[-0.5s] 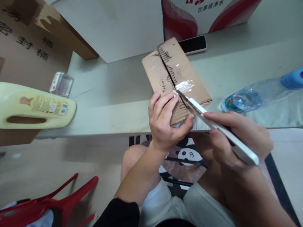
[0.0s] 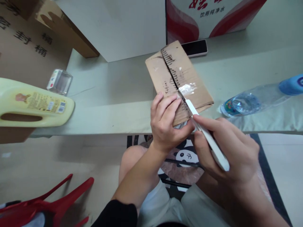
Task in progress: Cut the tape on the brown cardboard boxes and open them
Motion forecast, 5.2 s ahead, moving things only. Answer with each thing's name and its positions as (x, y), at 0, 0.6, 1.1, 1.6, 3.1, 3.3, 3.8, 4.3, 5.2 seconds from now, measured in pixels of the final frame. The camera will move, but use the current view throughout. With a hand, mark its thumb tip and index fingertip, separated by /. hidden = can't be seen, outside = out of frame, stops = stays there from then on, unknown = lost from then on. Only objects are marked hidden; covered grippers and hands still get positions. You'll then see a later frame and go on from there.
small taped brown cardboard box: (179, 81) (181, 80) (179, 81) (157, 79) (170, 87) (171, 84) (172, 98) (152, 98) (147, 97)
white utility knife: (205, 131) (215, 129) (243, 109) (195, 104) hidden hidden hidden (190, 114) (190, 114)
left hand: (193, 117)/(185, 102) (194, 118)/(185, 102) (183, 119)/(174, 97) (136, 98)/(133, 86) (140, 100)/(144, 100) (134, 98)/(139, 103) unknown
right hand: (196, 133)/(190, 119) (203, 125)/(194, 115) (240, 128)/(244, 112) (186, 115)/(189, 103) (182, 118)/(189, 107) (202, 111)/(207, 109) (218, 107)/(220, 117) (219, 106)/(218, 99) (198, 138)/(206, 141)

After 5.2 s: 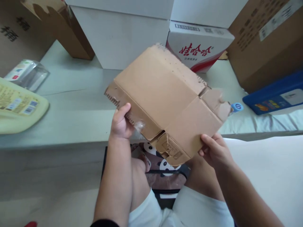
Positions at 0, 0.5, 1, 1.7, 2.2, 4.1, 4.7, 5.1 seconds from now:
small taped brown cardboard box: (166, 104) (211, 59) (245, 26) hidden hidden hidden hidden hidden
brown cardboard box with notched flaps: (69, 32) (69, 32) (69, 32) (69, 32) (69, 32) (152, 109) (158, 114) (157, 115)
left hand: (129, 101)/(133, 97) (125, 99)/(132, 101) (133, 94)/(139, 98) (109, 99)/(114, 100) (96, 100)/(94, 105) (145, 101)/(152, 95) (149, 119)/(153, 106) (148, 123)/(152, 106)

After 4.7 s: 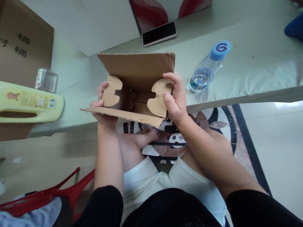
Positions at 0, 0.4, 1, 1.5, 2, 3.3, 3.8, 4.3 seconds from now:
brown cardboard box with notched flaps: (136, 91) (134, 92) (135, 90) (139, 92) (139, 93) (133, 94) (94, 67) (132, 92)
left hand: (101, 98)/(105, 84) (100, 102)/(103, 84) (100, 102)/(103, 85) (99, 103)/(103, 85) (82, 110)/(100, 100) (99, 96)/(103, 92) (90, 99)/(101, 98) (132, 108)/(127, 105)
right hand: (164, 94)/(161, 76) (164, 93)/(159, 78) (163, 93)/(159, 75) (163, 95)/(175, 61) (164, 96)/(167, 74) (167, 80)/(163, 75) (152, 91)/(136, 70) (151, 91)/(141, 82)

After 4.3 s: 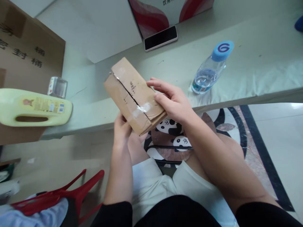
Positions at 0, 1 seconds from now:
left hand: (135, 112)/(130, 108) (129, 116)/(141, 105)
right hand: (152, 95)/(143, 86) (174, 97)/(171, 86)

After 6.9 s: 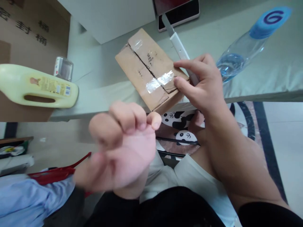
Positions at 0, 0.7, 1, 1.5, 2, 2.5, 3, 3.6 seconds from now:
white utility knife: (179, 47) (180, 48) (179, 48) (180, 50) (181, 51) (180, 52) (181, 51) (183, 55)
left hand: (112, 140)/(118, 149) (188, 169)/(164, 160) (189, 141)/(175, 140) (180, 138)/(174, 143) (184, 143)/(173, 143) (178, 136)/(180, 137) (170, 131)/(171, 127) (160, 134)/(168, 130)

